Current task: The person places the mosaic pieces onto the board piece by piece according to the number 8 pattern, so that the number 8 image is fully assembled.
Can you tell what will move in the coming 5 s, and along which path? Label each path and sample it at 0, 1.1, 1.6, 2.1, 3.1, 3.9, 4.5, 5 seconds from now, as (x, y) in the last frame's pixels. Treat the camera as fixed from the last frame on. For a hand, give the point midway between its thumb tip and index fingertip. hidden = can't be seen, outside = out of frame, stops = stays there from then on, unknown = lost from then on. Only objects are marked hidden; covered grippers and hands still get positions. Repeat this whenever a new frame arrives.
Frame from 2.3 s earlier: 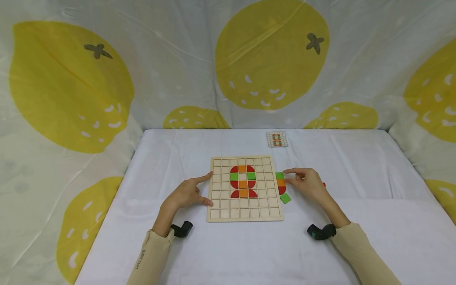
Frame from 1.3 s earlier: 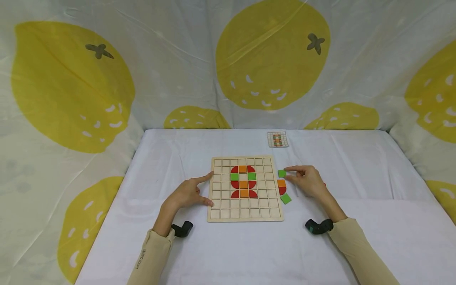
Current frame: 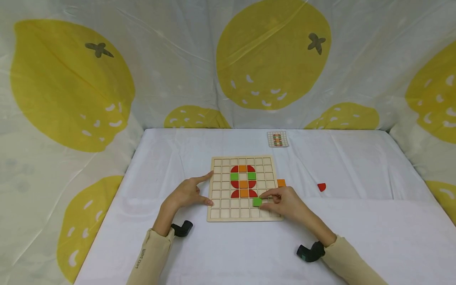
right hand: (255, 205) (262, 198) (282, 191) (285, 192) (280, 193) stops

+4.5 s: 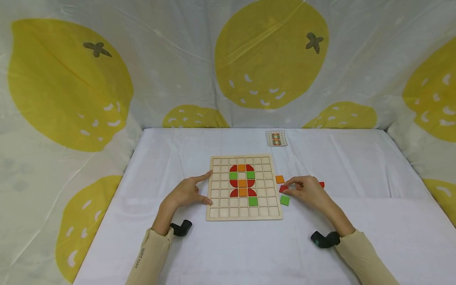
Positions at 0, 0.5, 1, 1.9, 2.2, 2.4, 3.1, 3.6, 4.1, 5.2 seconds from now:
red quarter-circle tile: (284, 188) (283, 188) (262, 205) (256, 211) (253, 211) (254, 211) (254, 207) stops
orange square tile: (280, 179) (280, 179) (280, 179) (280, 179) (280, 179) (280, 179) (280, 179) (280, 181) (282, 182) (248, 206)
right hand: (279, 191) (278, 190) (258, 207) (251, 213) (249, 213) (249, 212) (267, 191) (278, 182) (279, 184) (244, 210)

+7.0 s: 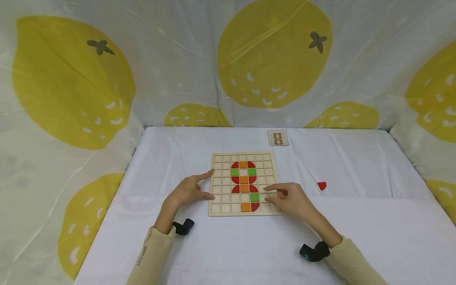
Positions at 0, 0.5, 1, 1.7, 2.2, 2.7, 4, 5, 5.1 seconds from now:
green square tile: (287, 199) (287, 199) (288, 194) (285, 191) (258, 193) (240, 198) (236, 197) stops
right hand: (260, 197) (282, 199) (285, 196) (282, 194) (255, 197) (237, 201) (231, 199) (294, 187) (304, 186)

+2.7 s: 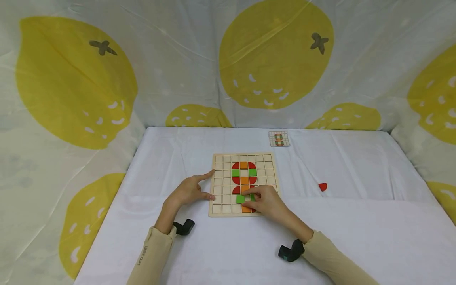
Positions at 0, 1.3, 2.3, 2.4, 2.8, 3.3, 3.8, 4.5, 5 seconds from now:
red quarter-circle tile: (323, 187) (323, 187) (323, 187) (323, 187) (323, 187) (319, 185) (316, 186) (314, 186) (302, 188)
right hand: (237, 201) (232, 200) (294, 188) (305, 187) (321, 188) (319, 189) (316, 188) (313, 189) (301, 191)

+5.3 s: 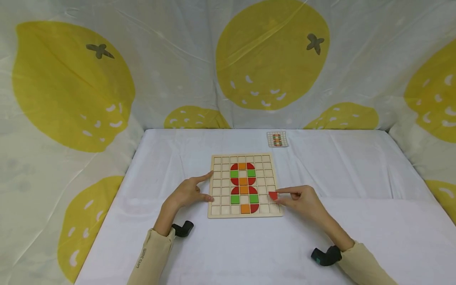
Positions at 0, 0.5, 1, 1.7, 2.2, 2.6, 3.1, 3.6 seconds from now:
red quarter-circle tile: (273, 196) (240, 208) (236, 209) stops
right hand: (272, 199) (237, 211) (233, 212) (232, 211) (233, 211) (233, 211) (234, 211) (238, 209)

